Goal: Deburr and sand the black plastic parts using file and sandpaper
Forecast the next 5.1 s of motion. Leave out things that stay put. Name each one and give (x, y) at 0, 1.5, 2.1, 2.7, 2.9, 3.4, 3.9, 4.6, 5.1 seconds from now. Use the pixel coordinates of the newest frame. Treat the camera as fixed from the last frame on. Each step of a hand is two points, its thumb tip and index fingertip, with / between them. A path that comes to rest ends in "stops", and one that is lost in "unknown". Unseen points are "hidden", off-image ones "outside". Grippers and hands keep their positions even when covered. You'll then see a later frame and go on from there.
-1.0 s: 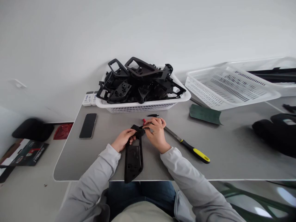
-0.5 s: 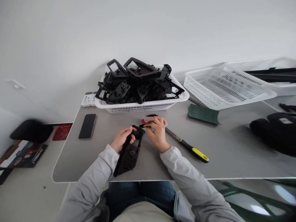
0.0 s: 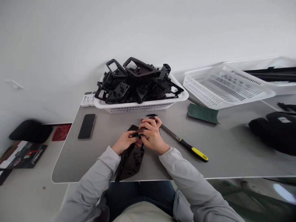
black plastic trim panel: (130, 157) (137, 147) (130, 149) (130, 150) (129, 150) (131, 145) (132, 142) (137, 141) (130, 125)
reddish-brown sandpaper sheet: (142, 131) (151, 126) (151, 135) (150, 140) (151, 141) (153, 139) (148, 142) (149, 135) (158, 136)
left hand: (142, 138)/(142, 134) (136, 130)/(138, 127) (140, 139)/(142, 132) (141, 142)/(144, 130) (141, 142)/(144, 130) (137, 133)/(140, 128) (127, 123)/(130, 132) (132, 126)/(132, 132) (118, 119)/(120, 125)
right hand: (143, 132)/(140, 136) (151, 120)/(149, 120) (147, 129)/(145, 130) (142, 135)/(138, 136) (142, 134)/(137, 134) (146, 129)/(144, 130) (141, 130)/(140, 131) (145, 125)/(145, 125) (151, 124)/(149, 125)

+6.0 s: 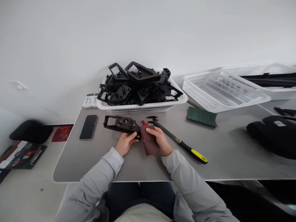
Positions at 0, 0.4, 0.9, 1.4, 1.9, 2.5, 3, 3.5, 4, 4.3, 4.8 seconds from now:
black plastic trim panel: (122, 125) (119, 125) (119, 126) (120, 126) (124, 124) (125, 124) (123, 124) (122, 122) (122, 121) (124, 123) (134, 124)
reddish-brown sandpaper sheet: (150, 140) (145, 143) (146, 143) (146, 143) (150, 141) (148, 142) (145, 143) (144, 145) (145, 144) (148, 143) (152, 137)
left hand: (137, 133)/(137, 132) (134, 131)/(136, 129) (136, 132)/(137, 130) (136, 132)/(137, 130) (136, 132)/(138, 133) (133, 128)/(132, 130) (134, 129)/(131, 129) (134, 130)/(132, 129) (134, 130)/(133, 130) (134, 129)/(133, 129) (138, 133)/(132, 135)
right hand: (145, 129)/(145, 130) (141, 132)/(141, 136) (142, 132)/(142, 136) (142, 132)/(142, 136) (146, 128)/(145, 131) (143, 129)/(144, 133) (141, 131)/(140, 134) (140, 133)/(139, 137) (141, 133)/(142, 138) (143, 130)/(143, 134) (147, 126)/(147, 129)

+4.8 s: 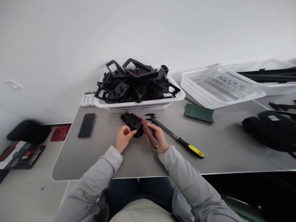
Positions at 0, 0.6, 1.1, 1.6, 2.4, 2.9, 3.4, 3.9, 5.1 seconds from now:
reddish-brown sandpaper sheet: (150, 134) (150, 136) (150, 136) (149, 136) (148, 137) (147, 141) (146, 144) (146, 148) (146, 146)
left hand: (137, 130)/(130, 133) (137, 133)/(133, 132) (138, 133)/(129, 133) (135, 130)/(129, 131) (128, 125)/(129, 132) (133, 126)/(134, 128) (132, 127)/(135, 128) (131, 128)/(133, 127) (132, 140)/(132, 131)
right hand: (146, 123)/(145, 126) (146, 124)/(146, 128) (145, 123)/(146, 128) (145, 123)/(146, 127) (143, 125)/(144, 129) (141, 128)/(141, 131) (141, 131)/(141, 134) (138, 135)/(138, 137) (138, 135)/(138, 137)

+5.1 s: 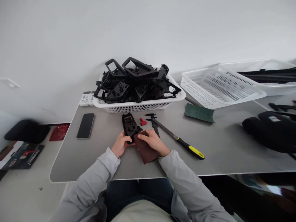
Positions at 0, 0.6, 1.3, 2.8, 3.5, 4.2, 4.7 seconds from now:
reddish-brown sandpaper sheet: (146, 147) (147, 143) (149, 140) (145, 146) (141, 140) stops
left hand: (132, 140)/(131, 131) (127, 139)/(128, 131) (131, 132)/(127, 123) (127, 129)/(131, 125) (129, 130)/(125, 126) (127, 127)/(124, 126) (125, 128)/(123, 127)
right hand: (138, 135)/(137, 138) (140, 131)/(141, 136) (144, 127)/(143, 129) (138, 134)/(137, 137) (137, 131)/(136, 131) (135, 131)/(135, 132) (135, 131)/(134, 132)

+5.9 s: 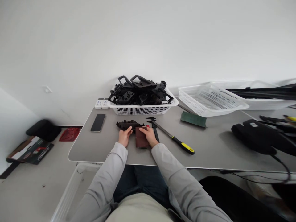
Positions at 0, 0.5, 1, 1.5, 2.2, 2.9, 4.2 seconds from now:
reddish-brown sandpaper sheet: (142, 138) (139, 138) (140, 140) (141, 139) (143, 138) (144, 139) (149, 136)
left hand: (131, 125)/(129, 126) (132, 126)/(132, 126) (133, 126)/(133, 127) (130, 124)/(131, 127) (134, 125)/(133, 127) (138, 128)/(137, 128) (138, 129)/(135, 127)
right hand: (139, 128)/(139, 129) (138, 129)/(137, 130) (137, 131)/(134, 131) (138, 130)/(138, 131) (141, 128)/(140, 130) (142, 129)/(141, 131) (147, 126)/(146, 128)

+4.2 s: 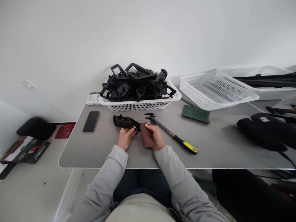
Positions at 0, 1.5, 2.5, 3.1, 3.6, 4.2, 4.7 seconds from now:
black plastic trim panel: (126, 123) (121, 121) (132, 124) (127, 121) (126, 120) (133, 123) (133, 122)
reddish-brown sandpaper sheet: (147, 136) (147, 141) (151, 140) (148, 144) (144, 145) (151, 140) (150, 141)
right hand: (145, 125)/(144, 126) (142, 130)/(140, 131) (147, 126)/(145, 128) (143, 130)/(141, 132) (140, 132)/(139, 135) (147, 126)/(146, 128) (146, 128)/(145, 130)

